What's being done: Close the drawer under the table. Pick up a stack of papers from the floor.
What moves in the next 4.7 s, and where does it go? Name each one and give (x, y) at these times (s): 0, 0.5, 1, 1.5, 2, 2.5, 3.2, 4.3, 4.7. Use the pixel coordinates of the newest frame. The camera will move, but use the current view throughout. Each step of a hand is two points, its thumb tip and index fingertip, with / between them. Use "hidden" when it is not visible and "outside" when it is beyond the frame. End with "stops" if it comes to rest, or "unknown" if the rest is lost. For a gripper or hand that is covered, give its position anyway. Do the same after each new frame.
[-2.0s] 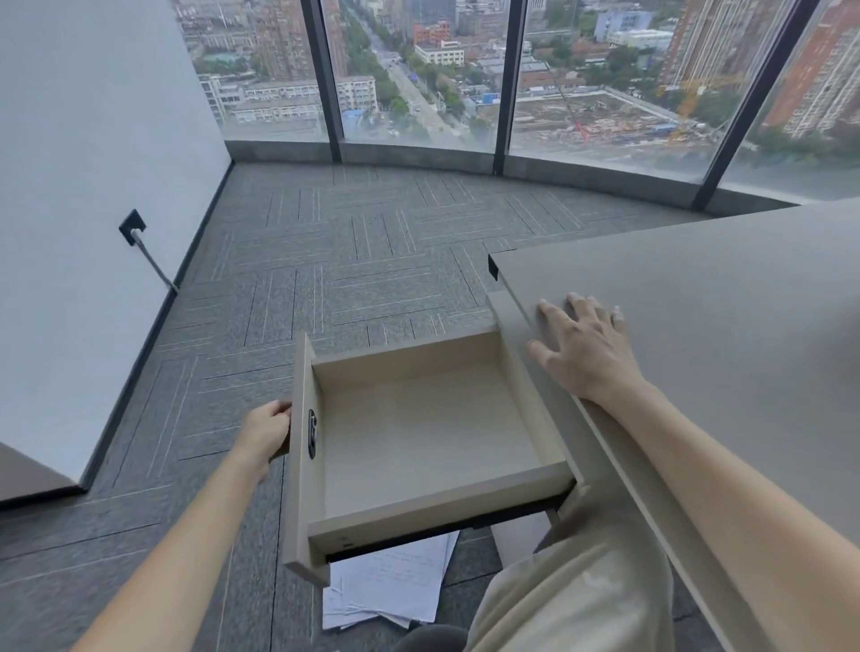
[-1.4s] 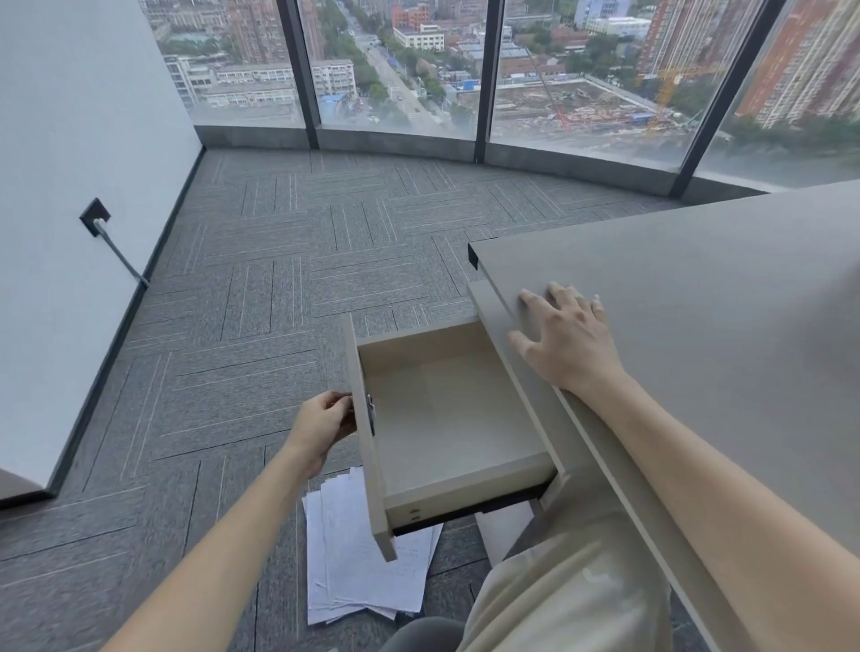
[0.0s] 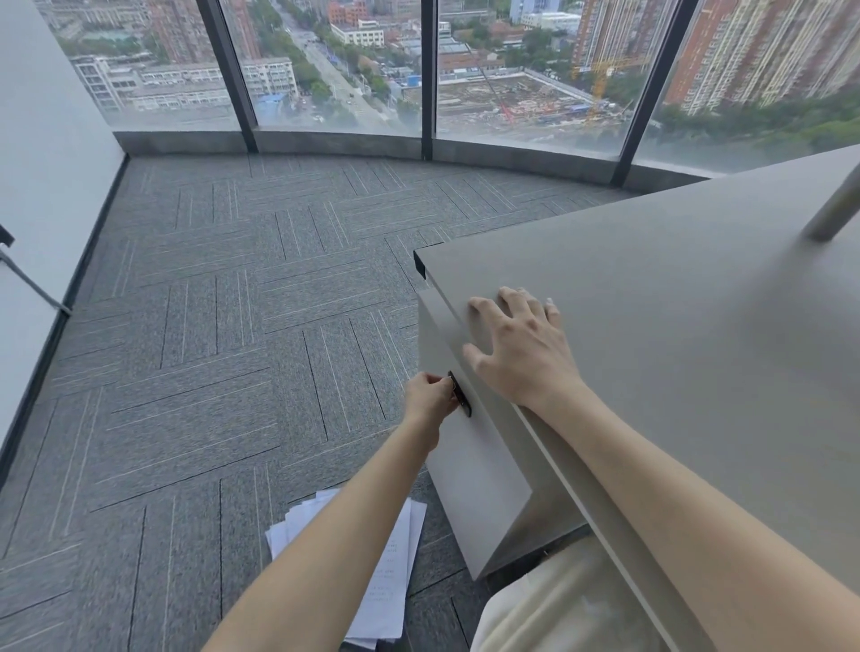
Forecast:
stack of white printed papers: (376, 571) (376, 571) (376, 571) (376, 571) (376, 571) (376, 571) (376, 571) (355, 561) (352, 559)
left hand: (450, 384)/(447, 386) (451, 385)/(456, 384) (443, 386)/(449, 389) (398, 408)/(397, 419) (309, 478)/(306, 480) (237, 542)/(240, 529) (266, 522)/(262, 530) (284, 573)/(276, 569) (299, 571)/(291, 558)
right hand: (467, 345)/(474, 304) (467, 344)/(474, 302) (467, 345)/(475, 302) (473, 354)/(486, 329) (410, 461)/(419, 417) (336, 531)/(352, 485) (334, 509)/(347, 496) (401, 545)/(415, 545) (390, 539)/(394, 528)

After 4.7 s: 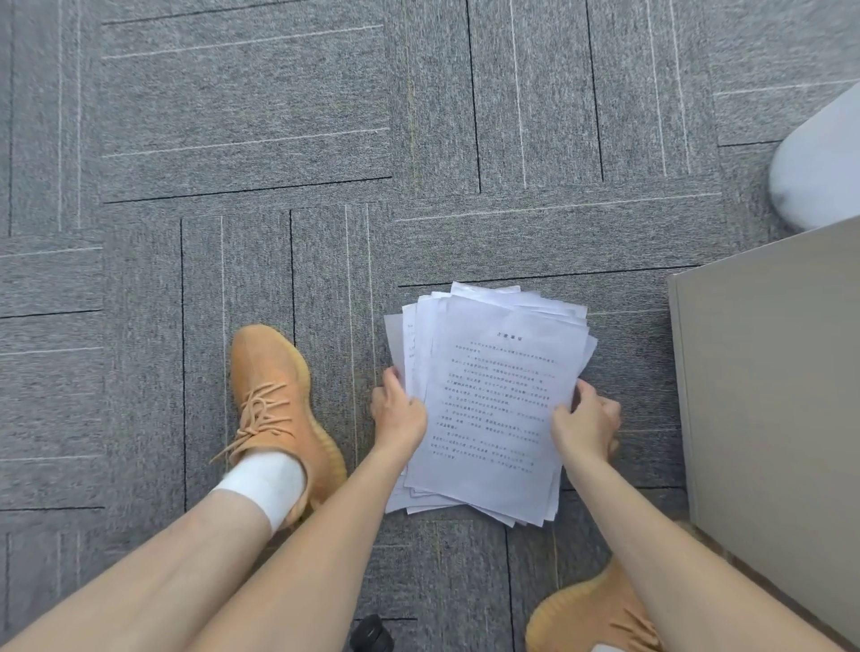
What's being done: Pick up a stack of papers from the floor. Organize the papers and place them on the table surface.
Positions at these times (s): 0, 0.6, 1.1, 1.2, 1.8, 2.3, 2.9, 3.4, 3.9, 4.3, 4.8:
stack of white printed papers: (489, 403) (480, 395) (474, 392) (469, 391) (468, 397) (456, 259) hidden hidden hidden hidden hidden
left hand: (410, 403)/(397, 373) (418, 407)/(389, 392) (443, 383)/(421, 392) (442, 376)/(423, 381) (435, 415)/(428, 390) (278, 322)/(349, 259) unknown
right hand: (566, 408)/(571, 386) (549, 403)/(574, 378) (539, 415)/(548, 381) (528, 416)/(535, 386) (526, 404)/(530, 399) (615, 274)/(604, 231) unknown

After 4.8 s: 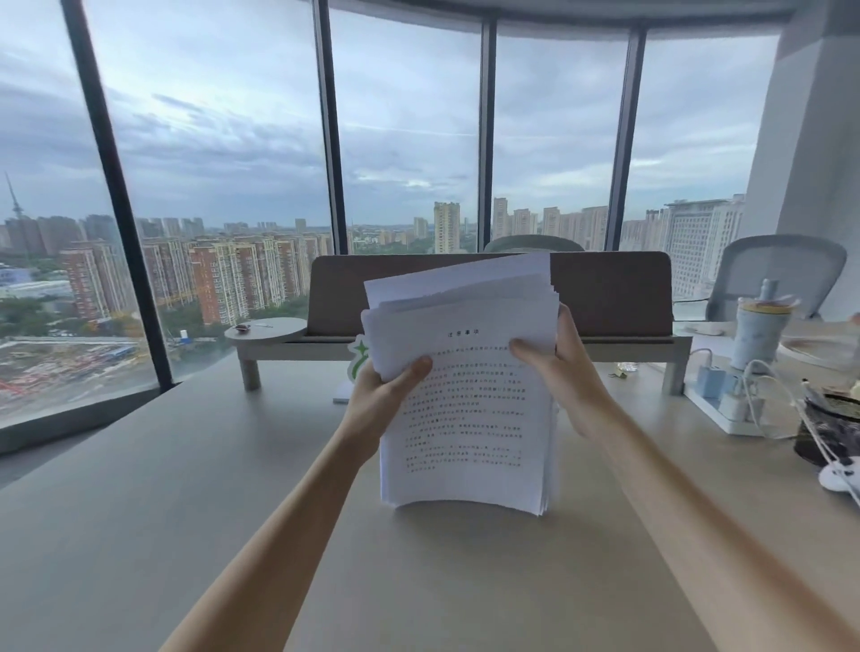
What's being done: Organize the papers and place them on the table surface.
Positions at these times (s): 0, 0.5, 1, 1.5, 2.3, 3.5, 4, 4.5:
stack of white printed papers: (466, 390) (472, 404) (466, 392) (460, 388) (369, 408) (212, 428) stops
left hand: (428, 364)/(425, 357) (438, 416)/(438, 410) (431, 416)/(431, 411) (427, 436)/(431, 440) (327, 427)/(334, 432) (141, 447)/(149, 439) (144, 437)/(152, 429) (142, 428)/(143, 424)
right hand: (512, 342)/(527, 305) (510, 384)/(522, 372) (506, 395)/(515, 382) (499, 426)/(502, 415) (423, 423)/(415, 415) (254, 445)/(258, 435) (252, 442)/(254, 444) (262, 426)/(261, 437)

